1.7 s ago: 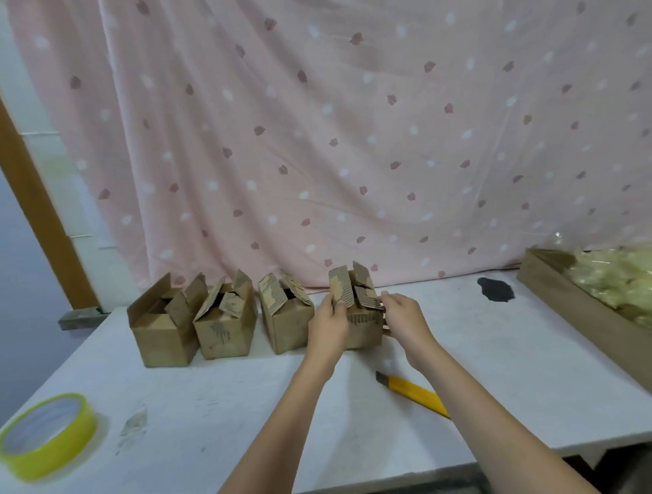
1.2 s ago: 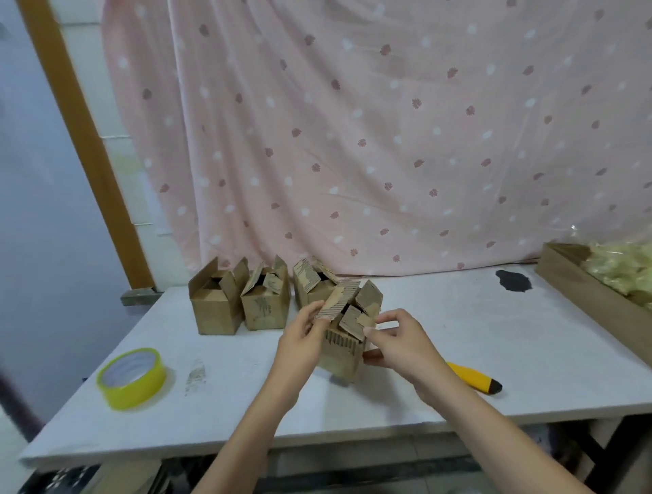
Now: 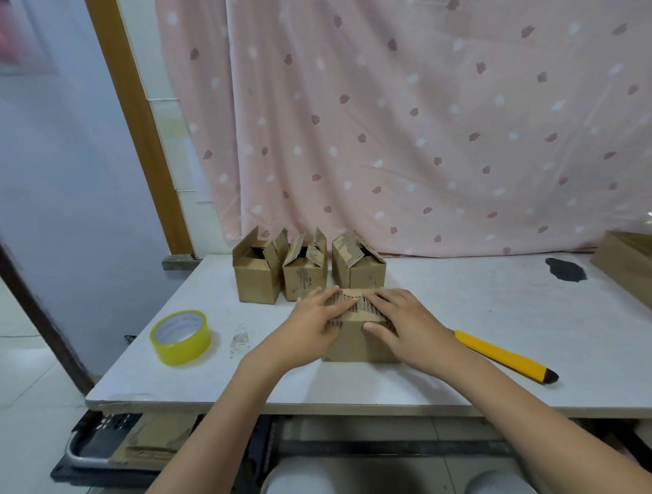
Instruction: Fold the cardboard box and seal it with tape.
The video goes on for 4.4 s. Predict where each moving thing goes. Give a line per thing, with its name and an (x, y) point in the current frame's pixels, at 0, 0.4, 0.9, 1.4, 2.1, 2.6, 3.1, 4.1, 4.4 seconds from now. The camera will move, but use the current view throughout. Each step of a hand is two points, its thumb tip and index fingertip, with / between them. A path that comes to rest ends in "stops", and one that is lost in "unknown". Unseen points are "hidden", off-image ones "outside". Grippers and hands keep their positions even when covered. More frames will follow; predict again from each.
small cardboard box with torn flaps: (359, 329) (360, 327) (365, 329) (368, 325) (362, 319) (359, 319) (357, 321) (340, 326) (321, 326)
left hand: (333, 322)/(356, 295) (352, 326)/(348, 291) (357, 327)/(346, 295) (358, 325)/(347, 303) (359, 323)/(346, 282) (358, 326)/(346, 294) (354, 336)/(345, 302) (327, 326)/(330, 286) (272, 325)/(276, 290)
right hand: (364, 320)/(366, 290) (363, 322)/(362, 295) (370, 312)/(374, 305) (382, 295)/(373, 293) (367, 316)/(362, 300) (362, 314)/(360, 287) (358, 315)/(359, 288) (338, 319)/(344, 288) (324, 318)/(332, 288)

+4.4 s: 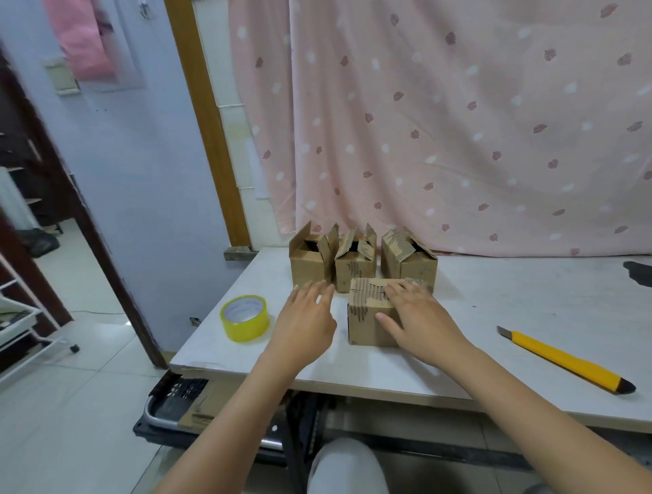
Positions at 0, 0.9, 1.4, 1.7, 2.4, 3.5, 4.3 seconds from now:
small cardboard box with torn flaps: (375, 313) (340, 313) (343, 319) (343, 319) (343, 319) (359, 316) (396, 314)
yellow tape roll: (244, 318) (268, 312) (305, 291) (311, 286) (321, 292) (378, 317) (351, 291)
left hand: (325, 312)/(329, 281) (248, 313)/(264, 307) (295, 290)/(306, 280) (292, 293)/(303, 281) (299, 299)/(311, 286) (353, 315)/(361, 285) (357, 283)/(353, 275)
right hand: (375, 308)/(382, 280) (347, 298)/(353, 274) (315, 288)/(316, 267) (330, 284)/(337, 255) (354, 287)/(350, 276) (392, 280)/(391, 286) (376, 267)/(378, 273)

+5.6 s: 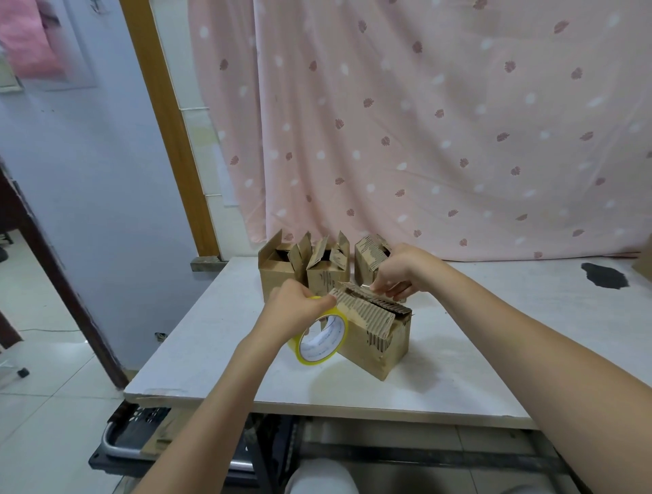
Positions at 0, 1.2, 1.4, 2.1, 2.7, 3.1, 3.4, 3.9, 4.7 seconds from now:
yellow tape roll: (319, 333) (322, 333) (320, 333) (306, 330) (301, 309) (287, 319) (288, 327) (290, 330) (303, 348)
left hand: (332, 294)/(309, 317) (335, 301)/(310, 307) (331, 301)/(308, 306) (314, 299)/(288, 300) (306, 267)/(275, 289) (309, 284)/(279, 291) (310, 292)/(282, 296) (312, 293)/(293, 300) (321, 312)/(297, 324)
right hand: (374, 289)/(379, 286) (368, 273)/(364, 279) (362, 274)/(358, 280) (359, 275)/(355, 284) (367, 266)/(366, 267) (378, 277)/(380, 275) (377, 285)/(378, 276) (377, 285)/(380, 275) (377, 299)/(378, 302)

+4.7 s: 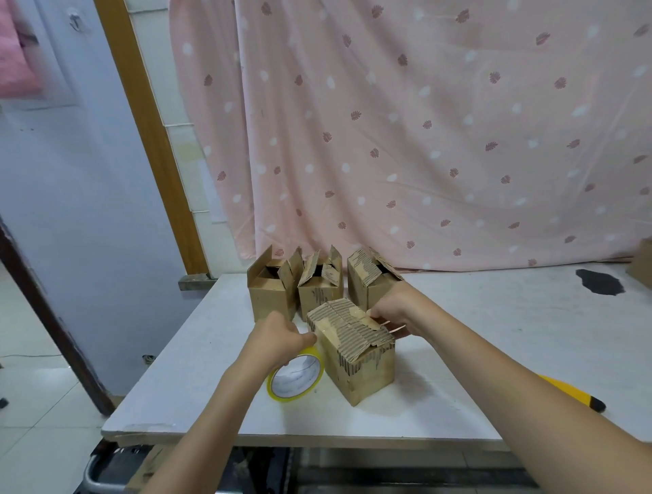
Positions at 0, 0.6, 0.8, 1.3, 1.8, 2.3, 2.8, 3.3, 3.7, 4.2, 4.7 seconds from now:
small cardboard box with torn flaps: (352, 351) (352, 351) (352, 351) (352, 351) (352, 351) (352, 351) (346, 363) (346, 363) (358, 358) (404, 343) (405, 346)
yellow tape roll: (295, 372) (298, 373) (297, 371) (294, 372) (290, 369) (291, 365) (293, 371) (300, 373) (313, 371) (352, 353) (344, 357)
left hand: (314, 332)/(289, 347) (315, 331)/(289, 341) (318, 331)/(291, 342) (317, 330)/(291, 342) (313, 332)/(287, 342) (313, 332)/(287, 336) (316, 332)/(289, 341) (316, 331)/(288, 347) (333, 328)/(299, 340) (368, 318)/(330, 323) (370, 324)/(331, 327)
right hand: (372, 316)/(373, 319) (376, 299)/(363, 301) (370, 301)/(359, 305) (362, 309)/(361, 314) (366, 306)/(366, 314) (361, 304)/(367, 312) (325, 319)/(335, 312) (334, 336)/(337, 302) (350, 341)/(361, 307) (386, 337)/(395, 302) (387, 331)/(404, 306)

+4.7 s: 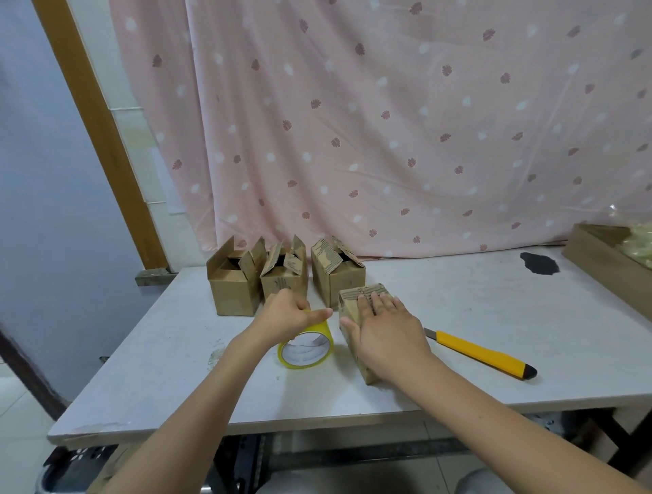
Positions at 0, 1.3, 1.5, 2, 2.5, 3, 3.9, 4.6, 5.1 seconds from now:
yellow utility knife: (480, 353) (455, 347) (456, 337) (360, 312) (332, 315) (325, 319) (342, 307) (423, 364) (403, 337)
left hand: (331, 310)/(292, 315) (329, 305)/(327, 315) stops
right hand: (346, 315)/(364, 291) (474, 356)/(470, 342) (448, 325)/(453, 325) (364, 299)/(364, 304) (363, 303)/(355, 304) (365, 306)/(360, 314) (366, 290)/(363, 301) (418, 328)/(416, 326) (405, 286)/(409, 294)

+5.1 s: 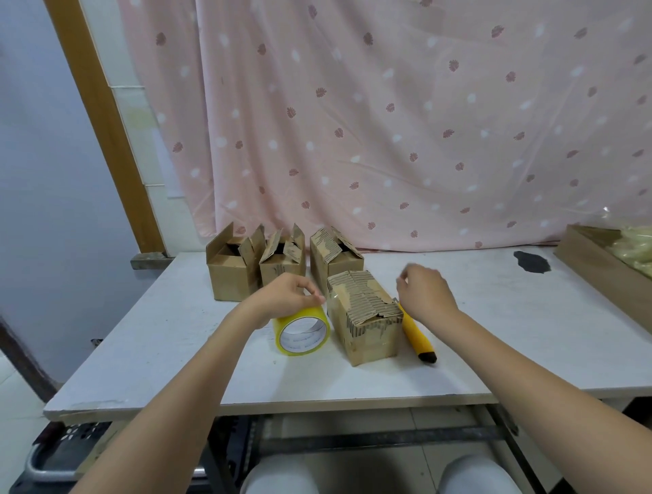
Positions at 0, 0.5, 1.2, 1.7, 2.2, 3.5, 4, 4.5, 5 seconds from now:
small cardboard box with torn flaps: (365, 317) (361, 331) (358, 331) (356, 323) (353, 323) (364, 317) stops
yellow tape roll: (302, 330) (300, 330) (272, 330) (276, 329) (291, 324) (301, 297) (301, 310) (305, 320) (305, 320)
left hand: (328, 298)/(322, 304) (328, 296)/(318, 304) (296, 299)/(289, 303) (303, 293)/(295, 298) (312, 286)/(305, 292) (327, 267)/(289, 281) (315, 272)/(284, 296) (321, 281)/(288, 292) (323, 282)/(288, 291)
right hand: (403, 278)/(406, 286) (331, 292)/(338, 270) (339, 297)/(362, 282) (329, 294)/(353, 266) (345, 292)/(353, 280) (358, 261)/(359, 267) (374, 261)/(376, 265) (377, 275)/(379, 274) (372, 271)/(377, 272)

